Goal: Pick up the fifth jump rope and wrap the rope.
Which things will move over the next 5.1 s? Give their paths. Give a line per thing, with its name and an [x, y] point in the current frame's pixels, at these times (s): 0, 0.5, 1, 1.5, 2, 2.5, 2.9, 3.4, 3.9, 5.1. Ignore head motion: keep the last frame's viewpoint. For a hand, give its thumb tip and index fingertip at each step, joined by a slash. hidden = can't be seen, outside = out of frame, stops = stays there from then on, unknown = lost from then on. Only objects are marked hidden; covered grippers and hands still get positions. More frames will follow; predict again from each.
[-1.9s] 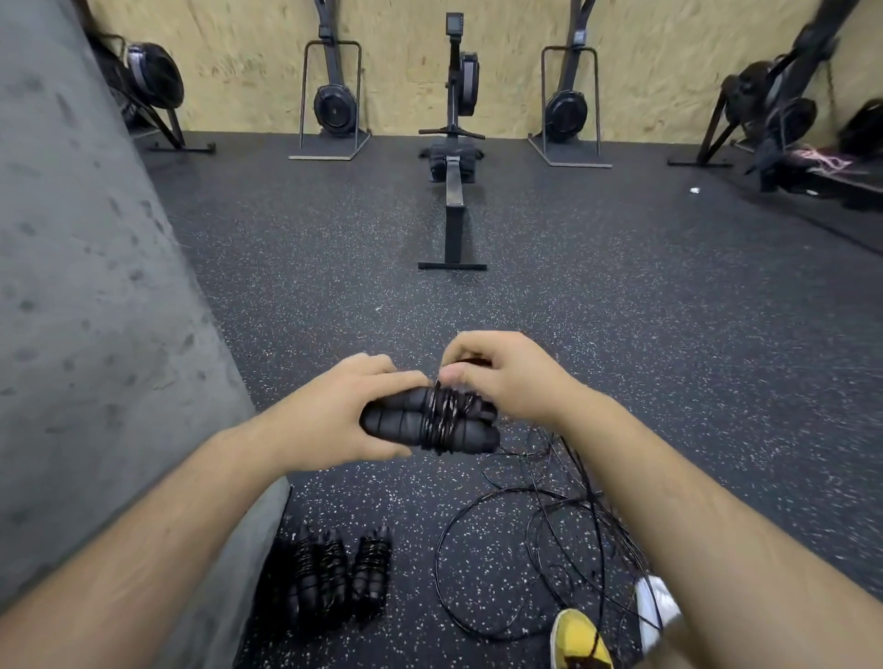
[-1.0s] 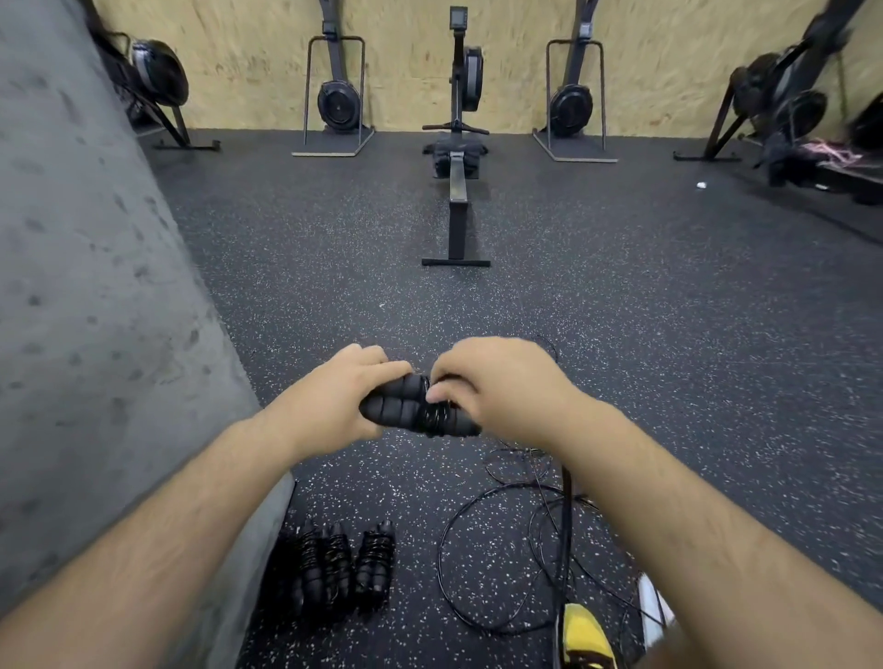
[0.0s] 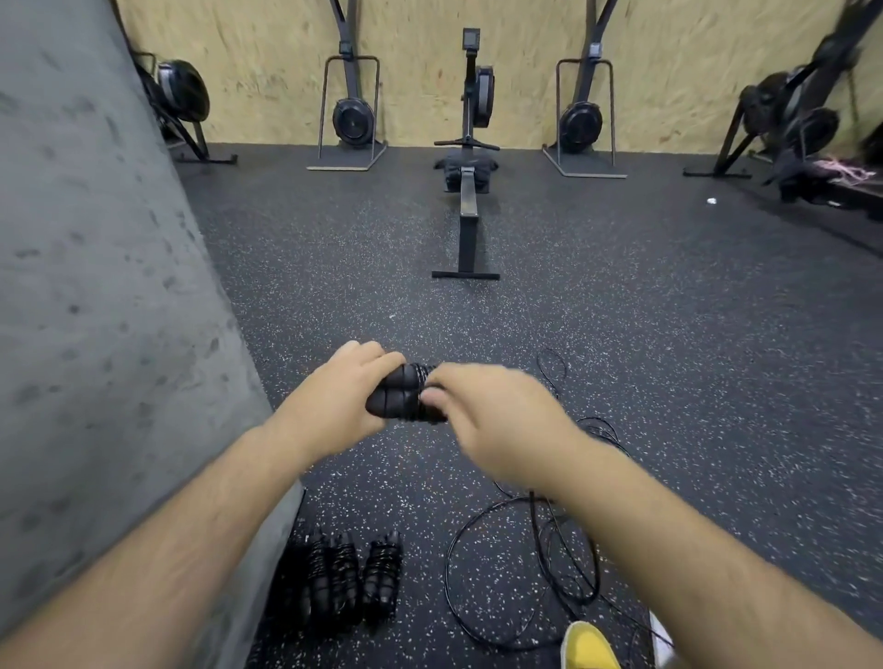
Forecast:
black jump rope with foam handles: [411, 393] [449, 373] [414, 416] [472, 399] [414, 335] [415, 331] [419, 336] [434, 340] [428, 331] [434, 329]
left hand: [386, 414]/[398, 378] [418, 411]/[418, 360] [401, 428]/[408, 395] [449, 443]/[448, 394] [411, 347]/[410, 344] [400, 339]/[421, 308] [398, 337]/[423, 316] [407, 366]/[444, 320] [416, 368]/[435, 309] [422, 364]/[439, 308]
right hand: [426, 386]/[434, 398] [434, 415]/[430, 425] [415, 393]/[425, 391] [469, 386]/[460, 399] [409, 393]/[419, 404] [424, 358]/[423, 368] [434, 384]/[419, 360] [440, 375]/[435, 369] [468, 379]/[470, 390] [460, 365]/[453, 371]

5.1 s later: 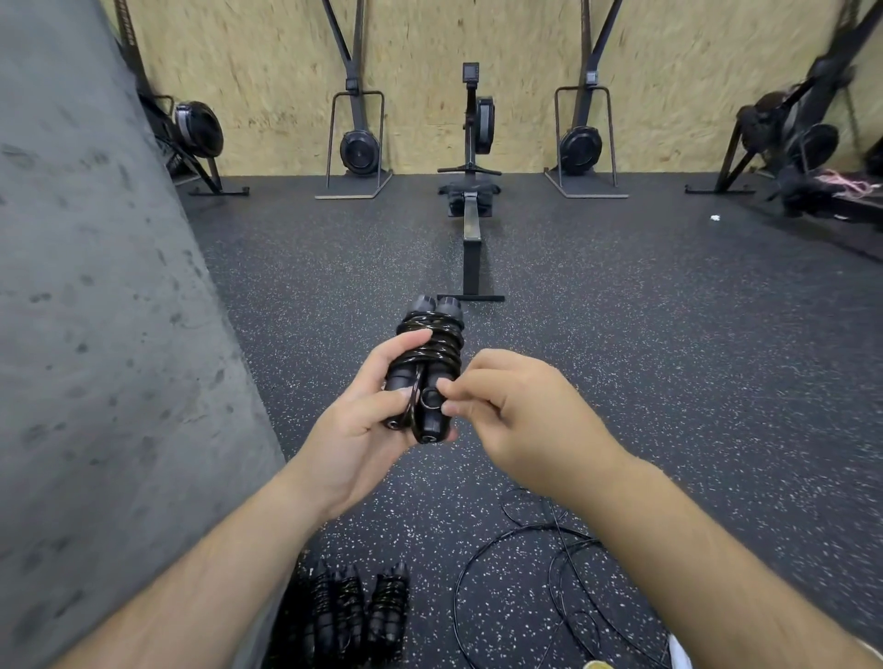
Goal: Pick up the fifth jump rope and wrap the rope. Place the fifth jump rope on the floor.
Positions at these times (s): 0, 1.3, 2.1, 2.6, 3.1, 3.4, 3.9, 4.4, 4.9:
black jump rope with foam handles: [429, 361] [423, 360] [404, 362] [361, 368] [351, 416] [324, 453] [357, 587] [363, 613] [363, 613]
left hand: [417, 398]/[434, 340] [419, 397]/[435, 351] [403, 392]/[408, 347] [377, 402]/[355, 355] [334, 440]/[325, 400] [324, 487]/[313, 469] [359, 614]/[341, 595] [422, 619]/[423, 616] outside/[509, 664]
right hand: [455, 397]/[448, 403] [434, 388]/[440, 387] [422, 393]/[421, 397] [388, 394]/[382, 374] [335, 423]/[357, 420] [328, 461]/[330, 460] [363, 596]/[369, 584] [428, 603]/[426, 598] outside/[526, 661]

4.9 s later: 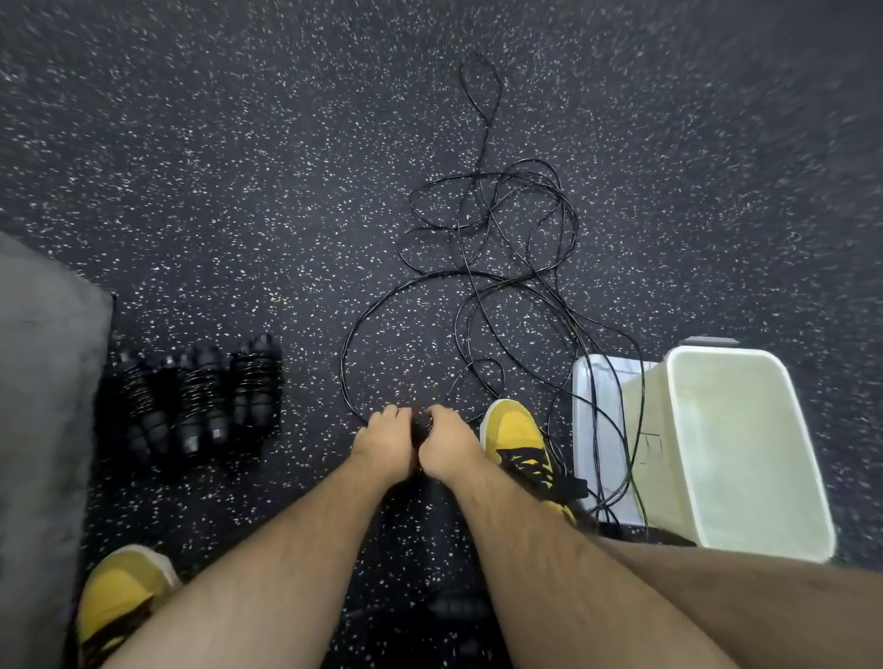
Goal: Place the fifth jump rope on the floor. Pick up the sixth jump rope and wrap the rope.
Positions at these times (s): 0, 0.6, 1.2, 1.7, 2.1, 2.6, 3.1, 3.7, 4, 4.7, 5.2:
black jump rope with foam handles: [462, 297] [461, 314] [402, 108] [406, 65] [386, 44] [325, 34] [405, 98] [463, 150] [506, 105] [598, 68] [592, 63]
left hand: [410, 448]/[408, 418] [411, 381]/[406, 391] [387, 8]/[418, 92] outside outside outside [401, 53]/[425, 108] [454, 26]/[476, 77] outside/[512, 4] outside outside
right hand: [429, 443]/[426, 417] [431, 433]/[431, 409] [393, 145]/[405, 185] outside outside [322, 123]/[352, 148] outside [488, 242]/[459, 243] [512, 134]/[508, 170] [625, 92]/[603, 153] [614, 104]/[589, 178]

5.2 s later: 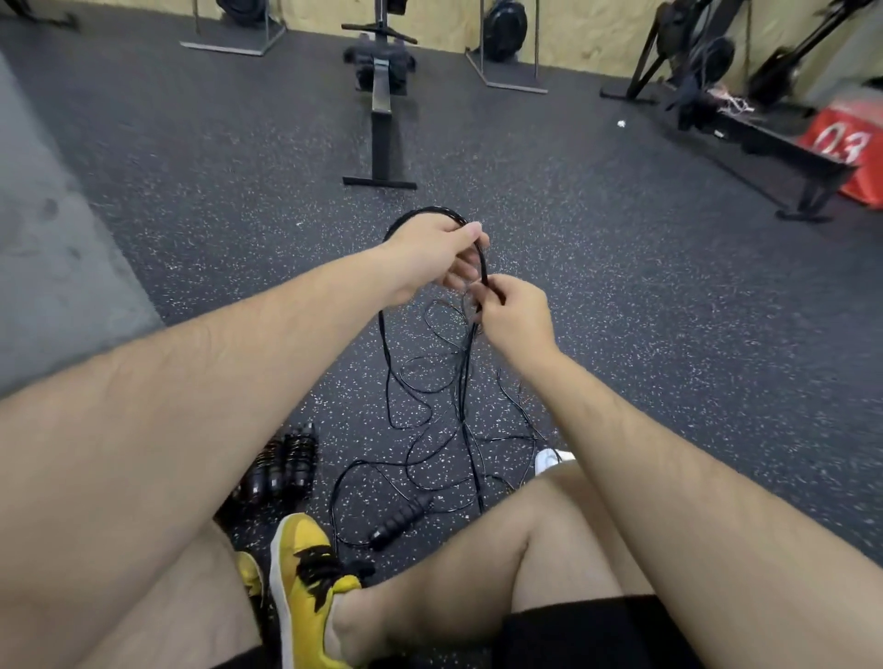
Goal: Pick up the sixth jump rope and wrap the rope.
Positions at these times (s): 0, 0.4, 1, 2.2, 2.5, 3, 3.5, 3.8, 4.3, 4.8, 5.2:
black jump rope with foam handles: [484, 276] [486, 278] [476, 284] [379, 378] [392, 349] [378, 368] [397, 328] [405, 302] [410, 285] [415, 280] [427, 264]
left hand: [472, 230]/[480, 249] [481, 312]/[482, 298] [479, 190]/[494, 217] [395, 283]/[403, 267] [411, 299]/[414, 316] [408, 269]/[417, 284] [395, 237]/[413, 259] [361, 294]/[379, 231] [377, 307]/[373, 261] [388, 306]/[381, 264] [404, 293]/[406, 233]
right hand: [481, 289]/[476, 309] [490, 209]/[485, 237] [470, 305]/[469, 326] [397, 246]/[401, 270] [404, 209]/[404, 228] [399, 313]/[389, 306] [360, 361]/[413, 301] [411, 337]/[419, 292] [412, 318]/[457, 236] [409, 310]/[469, 214] [258, 370]/[264, 348]

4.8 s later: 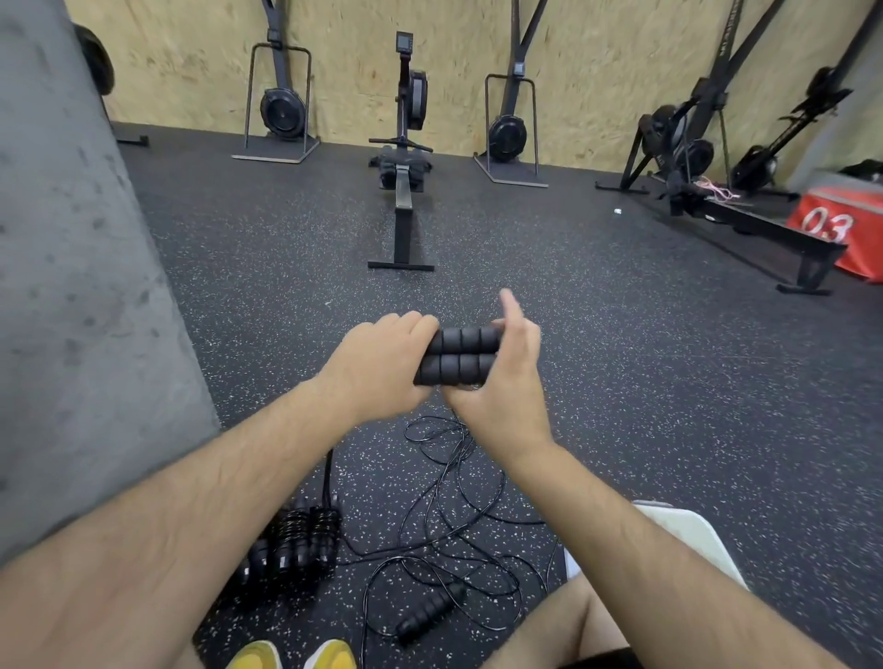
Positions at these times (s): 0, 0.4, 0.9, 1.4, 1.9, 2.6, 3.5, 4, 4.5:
black jump rope with foam handles: [455, 355] [466, 341] [434, 380] [441, 365] [437, 364] [452, 349] [456, 351] [419, 328] [452, 381]
left hand: [431, 377]/[425, 341] [446, 366]/[448, 315] [419, 391]/[428, 343] [450, 407]/[426, 330] [448, 399]/[428, 323] [461, 382]/[440, 324] [464, 389]/[446, 336] [426, 362]/[399, 316] [453, 410]/[448, 350]
right hand: [450, 380]/[502, 300] [318, 434]/[322, 414] [484, 394]/[483, 405] [472, 375]/[496, 375] [469, 371]/[468, 357] [466, 389]/[456, 398] [476, 352]/[467, 358] [435, 367]/[423, 404] [450, 317]/[468, 338]

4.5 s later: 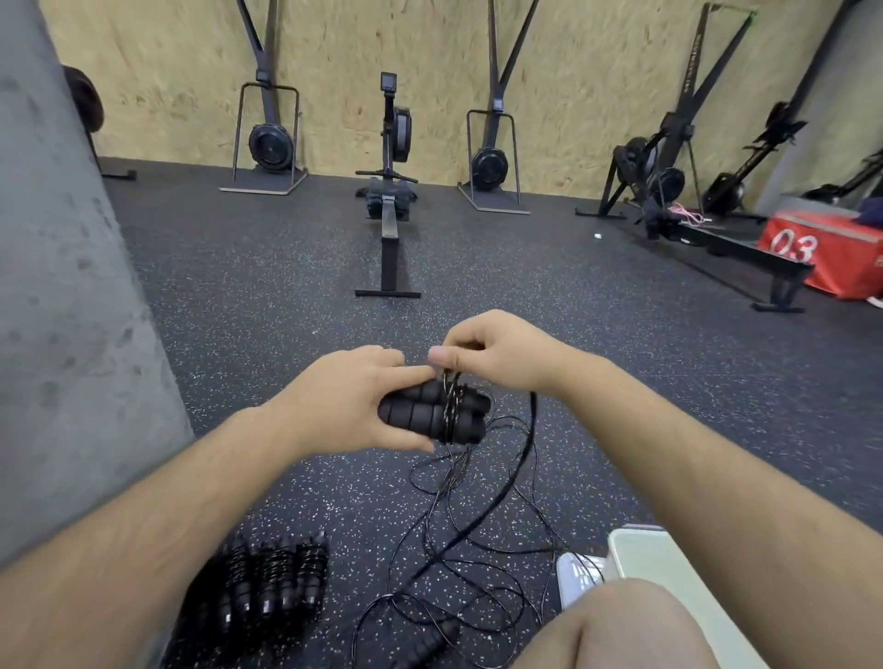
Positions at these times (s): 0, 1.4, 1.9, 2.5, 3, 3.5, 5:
black jump rope with foam handles: [435, 412] [452, 376] [400, 367] [462, 379] [408, 384] [455, 377] [424, 344]
left hand: [436, 442]/[431, 382] [430, 416]/[436, 376] [368, 396]/[362, 368] [426, 422]/[440, 366] [369, 407]/[391, 365] [420, 410]/[417, 364] [418, 345]/[436, 315]
right hand: [431, 350]/[450, 370] [460, 352]/[450, 356] [422, 424]/[439, 445] [465, 387]/[456, 398] [413, 419]/[427, 434] [448, 418]/[442, 434] [436, 392]/[435, 340]

